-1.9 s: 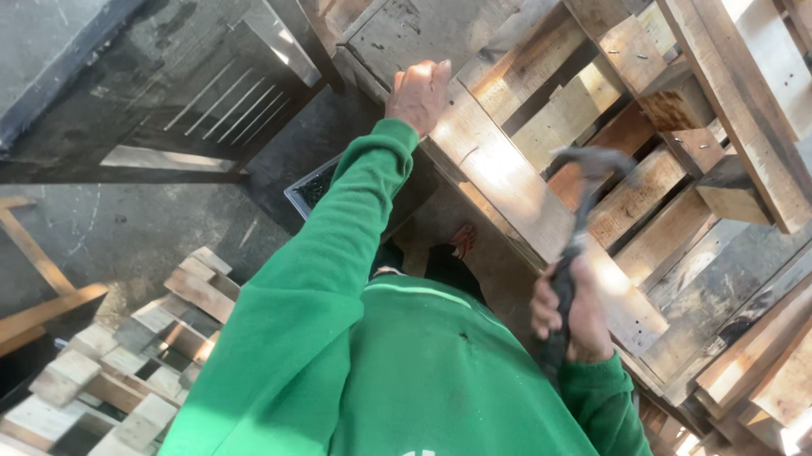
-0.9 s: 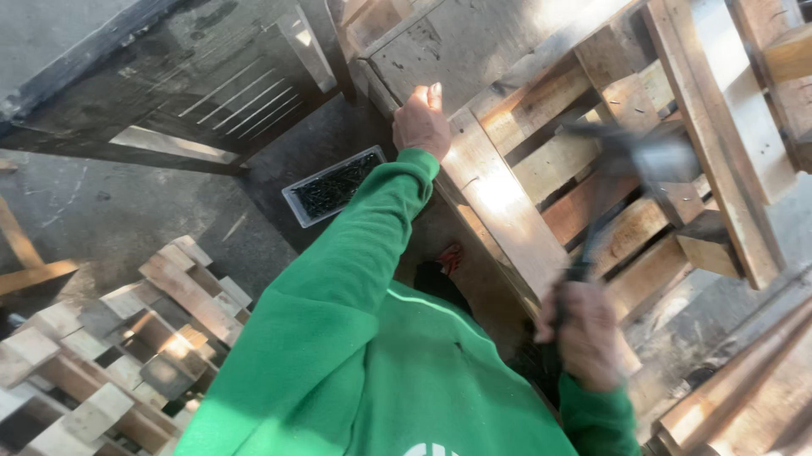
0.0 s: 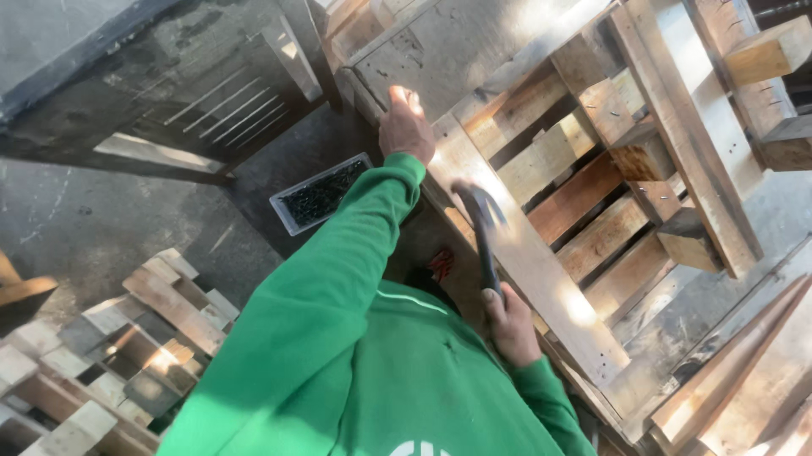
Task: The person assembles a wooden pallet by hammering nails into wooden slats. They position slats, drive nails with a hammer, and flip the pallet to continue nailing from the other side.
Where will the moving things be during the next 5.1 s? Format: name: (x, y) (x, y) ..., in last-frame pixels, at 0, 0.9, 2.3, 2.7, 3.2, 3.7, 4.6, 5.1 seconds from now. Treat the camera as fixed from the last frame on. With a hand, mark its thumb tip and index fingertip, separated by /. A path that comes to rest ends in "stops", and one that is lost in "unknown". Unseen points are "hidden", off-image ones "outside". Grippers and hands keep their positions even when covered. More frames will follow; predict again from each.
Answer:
claw hammer: (485, 247) (549, 235) (749, 382) (497, 237) (582, 343) (621, 375) outside outside
handful of nails: hidden (449, 148) hidden hidden (520, 186) (639, 273) hidden hidden
left hand: (418, 89)/(412, 91) (473, 151)/(468, 142) (403, 92)/(395, 91) (404, 99)/(395, 91) (526, 154)/(520, 160) (655, 290)/(648, 280) (671, 204)/(662, 199) (667, 199)/(658, 190)
right hand: (508, 285)/(502, 289) (530, 288)/(516, 285) (670, 334)/(643, 308) (504, 283)/(495, 291) (562, 377)/(544, 369) (591, 397)/(582, 401) outside outside

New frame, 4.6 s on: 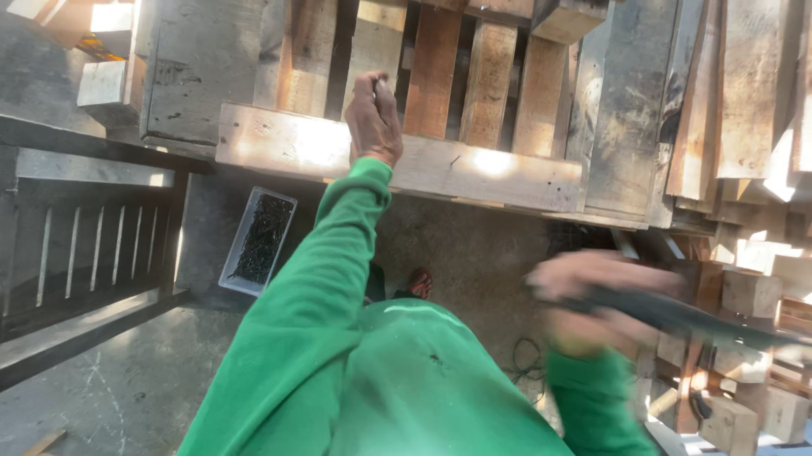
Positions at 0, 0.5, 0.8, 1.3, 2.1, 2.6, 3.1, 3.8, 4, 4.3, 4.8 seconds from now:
claw hammer: (698, 322) (742, 338) (659, 180) (499, 202) (469, 203) (553, 251) (756, 323) (471, 225) (473, 222) (481, 220) (483, 213)
handful of nails: hidden hidden hidden (398, 113) (401, 129) hidden hidden (402, 145) (417, 166) (408, 152) (402, 135)
left hand: (384, 75)/(387, 76) (378, 74)/(374, 72) (378, 72)/(375, 76) (401, 111)/(406, 111) (418, 141)/(419, 131) (333, 51)/(343, 47) (370, 65)/(369, 65) (391, 121)/(407, 118) (406, 140)/(418, 139) (414, 125)/(416, 139) (425, 145)/(425, 134)
right hand: (564, 288)/(544, 283) (670, 294)/(644, 275) (604, 282)/(576, 261) (498, 251)/(484, 260) (473, 240)/(463, 252) (502, 259)/(498, 263) outside/(754, 276) (466, 262)/(455, 274) (468, 249)/(458, 266) (469, 257)/(463, 267) (473, 256)/(464, 263)

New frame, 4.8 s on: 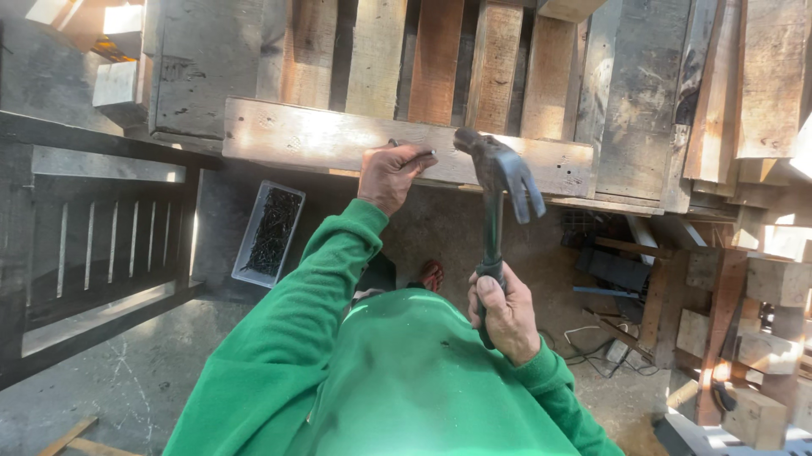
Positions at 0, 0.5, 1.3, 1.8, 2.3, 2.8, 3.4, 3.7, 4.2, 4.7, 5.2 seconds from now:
claw hammer: (492, 228) (733, 356) (561, 206) (500, 261) (494, 113) (490, 98) stops
left hand: (432, 161)/(433, 149) (379, 94)/(387, 97) (375, 89)/(380, 92) (386, 104)/(389, 105) (351, 75)/(354, 70) outside outside outside outside outside outside
right hand: (481, 274)/(473, 280) (658, 364)/(609, 314) (543, 285)/(529, 282) (501, 288)/(490, 297) (544, 140)/(554, 127) outside outside outside (622, 25)/(621, 19) (632, 12)/(631, 5) (638, 18)/(652, 3)

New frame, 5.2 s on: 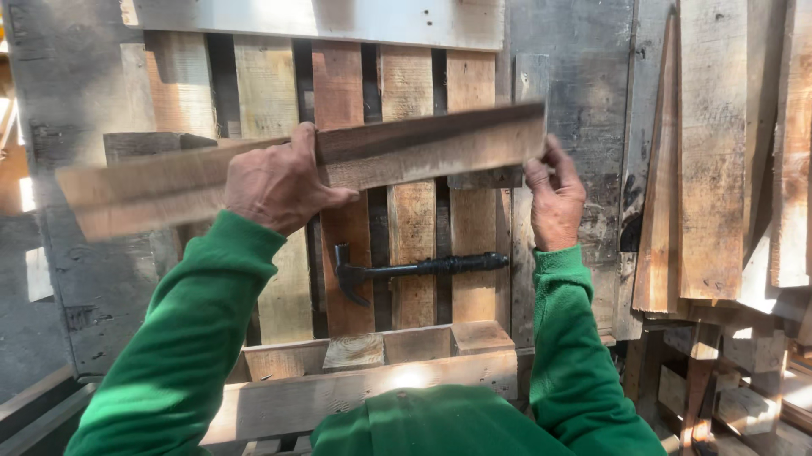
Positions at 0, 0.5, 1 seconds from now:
brown wooden slat with dark streak: (311, 165) (244, 143) (290, 207)
left hand: (349, 189)/(296, 137) (260, 162)/(274, 180) (339, 231)/(326, 261)
right hand: (531, 160)/(547, 134) (464, 234)/(480, 201) (506, 161)/(516, 147)

